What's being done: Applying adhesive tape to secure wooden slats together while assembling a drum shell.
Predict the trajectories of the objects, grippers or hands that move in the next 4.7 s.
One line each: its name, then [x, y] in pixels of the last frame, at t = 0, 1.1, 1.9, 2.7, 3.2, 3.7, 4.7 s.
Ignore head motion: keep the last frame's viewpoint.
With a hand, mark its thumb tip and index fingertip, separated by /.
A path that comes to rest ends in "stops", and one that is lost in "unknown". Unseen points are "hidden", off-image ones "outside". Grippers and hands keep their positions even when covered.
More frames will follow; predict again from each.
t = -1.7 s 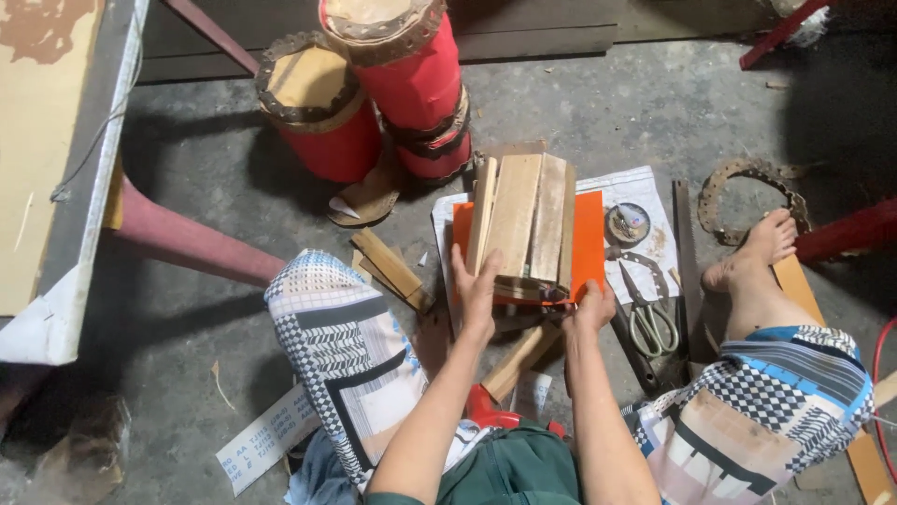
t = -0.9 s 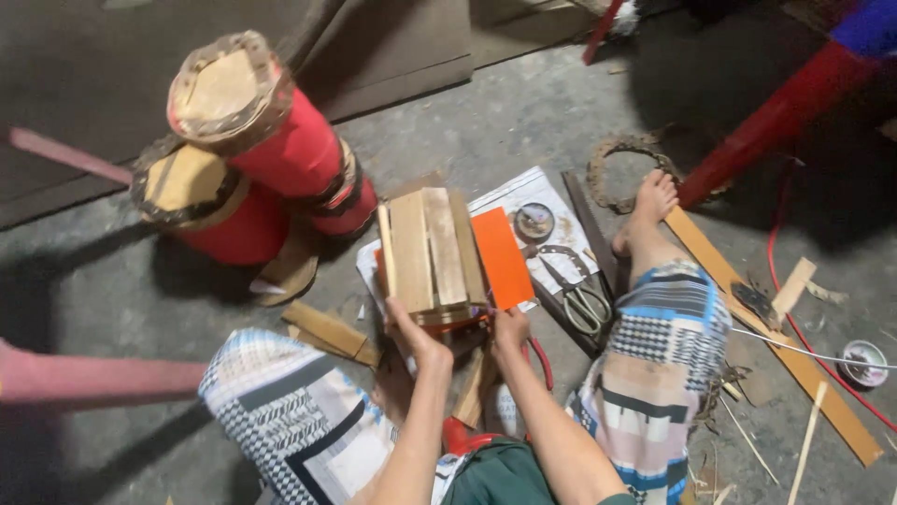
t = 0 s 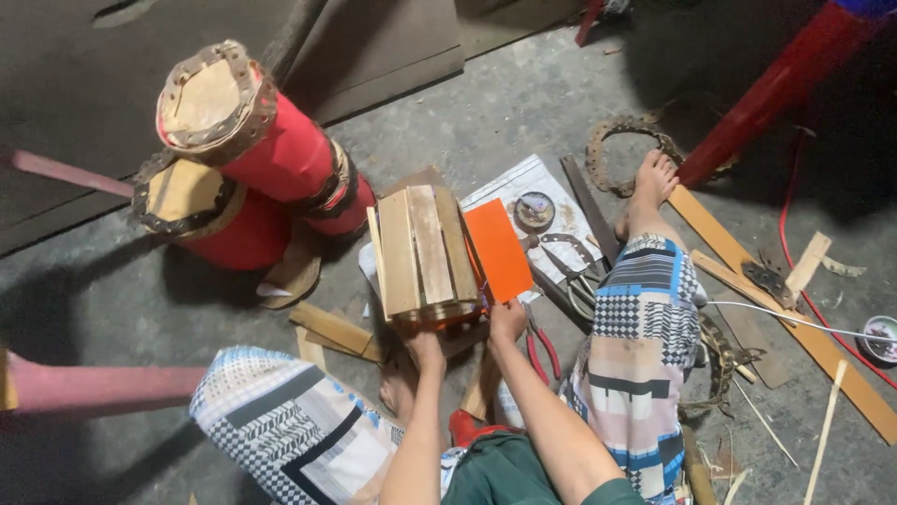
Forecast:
orange sheet: [495, 252] [501, 255] [496, 256] [581, 316] stops
left hand: [427, 336]/[415, 328] [418, 311]/[416, 318] [408, 320]/[400, 314] [414, 315]/[404, 316] [415, 310]/[394, 312] [403, 315]/[393, 323] [425, 308]/[424, 314]
right hand: [497, 302]/[500, 298] [504, 312]/[503, 309] [501, 305]/[505, 312] [633, 378]/[639, 376] [499, 312]/[513, 272] [491, 314]/[490, 276] [479, 310]/[488, 278]

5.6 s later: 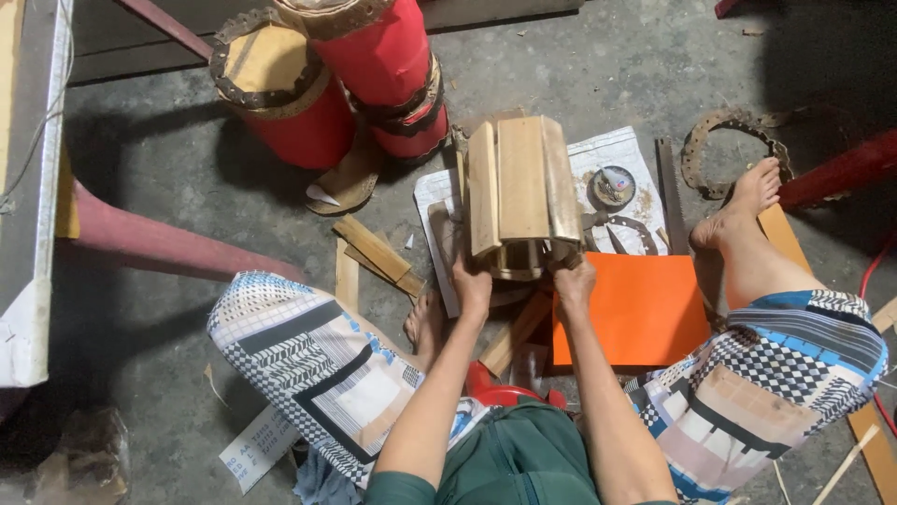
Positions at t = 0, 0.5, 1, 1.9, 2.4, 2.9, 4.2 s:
wooden slat drum shell: [521, 191] [511, 209] [513, 207] [520, 216] [521, 213] [521, 213] [513, 204]
left hand: [487, 263]/[471, 245] [487, 314]/[481, 308] [491, 261]/[475, 282] [396, 260]/[358, 263] [467, 220]/[447, 201] [460, 232]/[455, 227] [463, 224]/[453, 244]

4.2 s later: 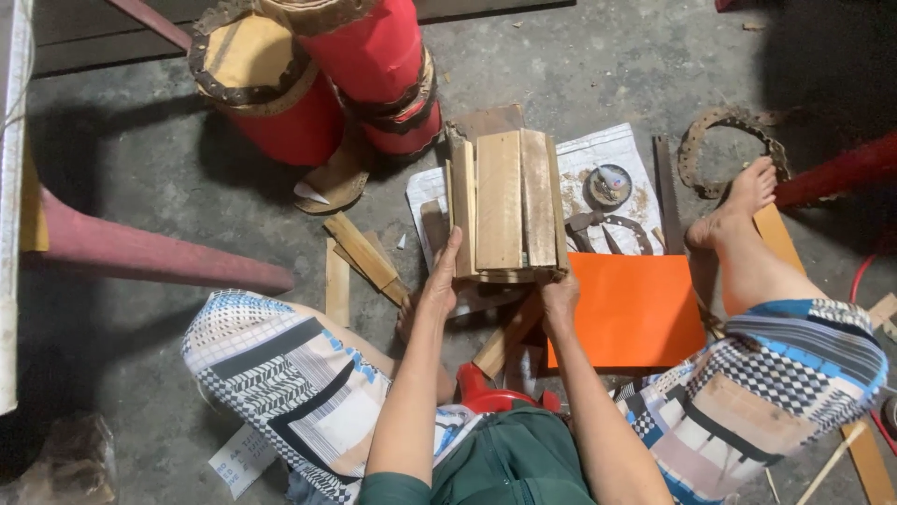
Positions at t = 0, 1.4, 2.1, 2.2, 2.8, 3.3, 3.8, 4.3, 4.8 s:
wooden slat: [360, 250] [360, 250] [360, 250] [360, 250] [353, 246] [389, 223] [453, 220] [458, 220] [450, 217]
left hand: [457, 227]/[446, 244] [469, 226]/[456, 241] [461, 228]/[452, 243] [455, 228]/[452, 244] [393, 260]/[368, 270] [411, 246]/[403, 246] [453, 247]/[451, 255] [456, 253]/[451, 257] [463, 250]/[451, 236]
right hand: [538, 274]/[551, 261] [535, 273]/[558, 266] [474, 291]/[499, 290] [464, 285]/[493, 298] [461, 284]/[487, 303] [464, 284]/[490, 304] [463, 284]/[486, 303] [465, 281]/[487, 301] [459, 285]/[480, 303]

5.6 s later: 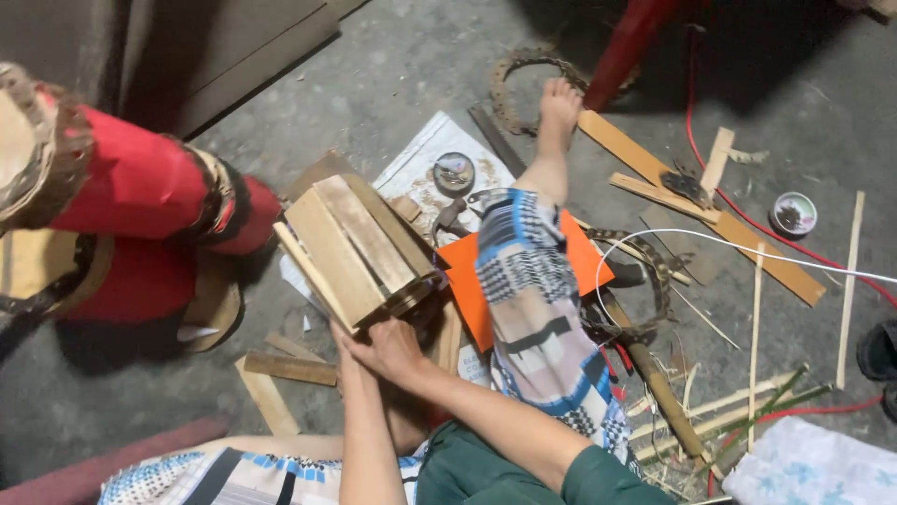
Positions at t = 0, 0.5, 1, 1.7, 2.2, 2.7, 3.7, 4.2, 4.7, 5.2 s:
left hand: [395, 260]/[399, 263] [349, 340]/[361, 336] [348, 328]/[361, 321] [336, 308]/[348, 298] [399, 331]/[362, 300] [336, 302]/[352, 297] [300, 289]/[334, 286] [313, 301]/[343, 299] [319, 302]/[337, 293] [314, 298]/[321, 299]
right hand: [340, 344]/[373, 348] [343, 345]/[366, 329] [356, 353]/[373, 348] [384, 339]/[379, 344] [449, 238]/[453, 227] [426, 246]/[416, 239] [426, 232]/[417, 240] [435, 235]/[427, 243] [431, 240]/[428, 239] [427, 249]/[426, 248]

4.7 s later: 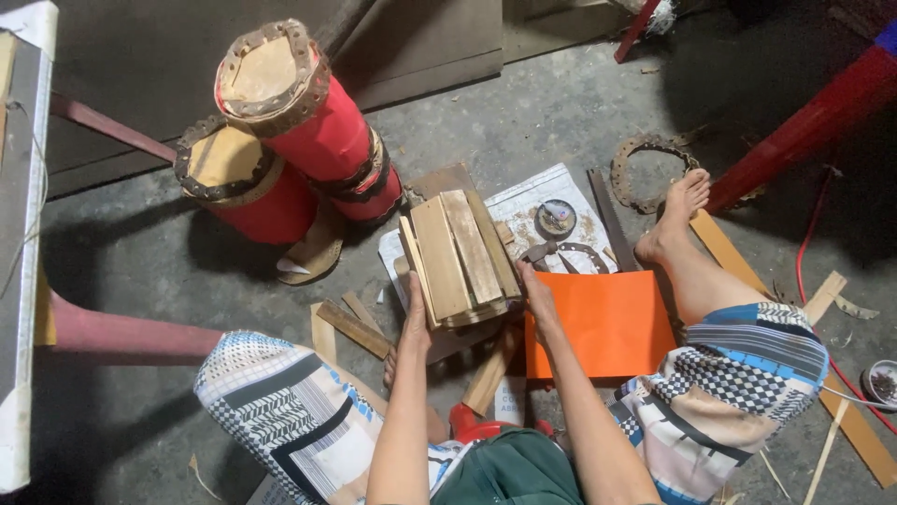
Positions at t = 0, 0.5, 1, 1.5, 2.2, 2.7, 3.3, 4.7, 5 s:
left hand: [414, 274]/[422, 276] [414, 268]/[410, 274] [425, 260]/[406, 263] [426, 252]/[406, 259] [419, 243]/[405, 257] [424, 241]/[403, 254] stops
right hand: [525, 260]/[517, 261] [518, 267]/[513, 268] [515, 270]/[515, 271] [498, 224]/[511, 207] [430, 204]/[430, 200] [430, 201]/[433, 197] [485, 184]/[481, 173] outside outside

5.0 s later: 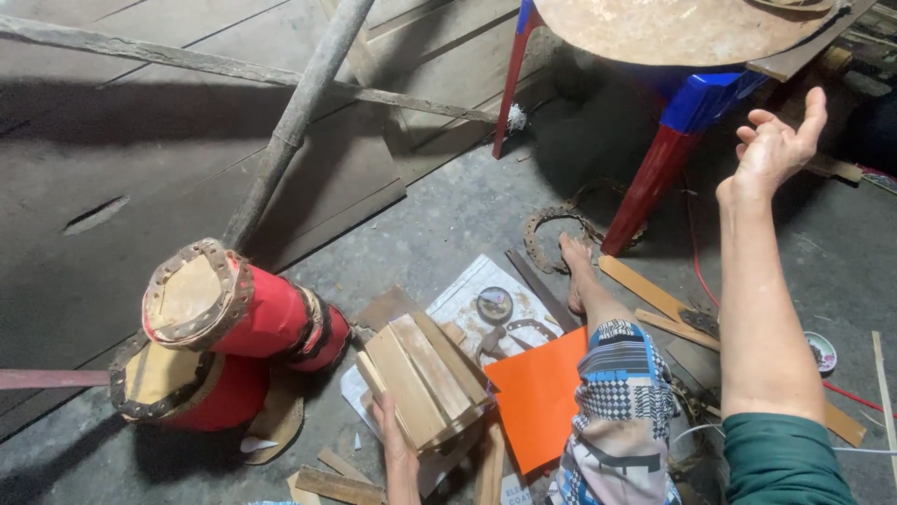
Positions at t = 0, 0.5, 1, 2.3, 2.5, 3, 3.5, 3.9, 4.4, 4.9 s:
white tape roll: hidden hidden hidden hidden hidden [787, 263] [638, 308] [641, 283] [646, 235] [488, 339]
right hand: [765, 138]/[817, 89] [784, 133]/[850, 78] [741, 217]/[755, 200] [801, 280]/[774, 277] [867, 254]/[833, 268] [832, 303]/[782, 312] [652, 294]/[658, 298] [569, 233]/[579, 233] [656, 231]/[652, 238] [514, 301]/[493, 316]

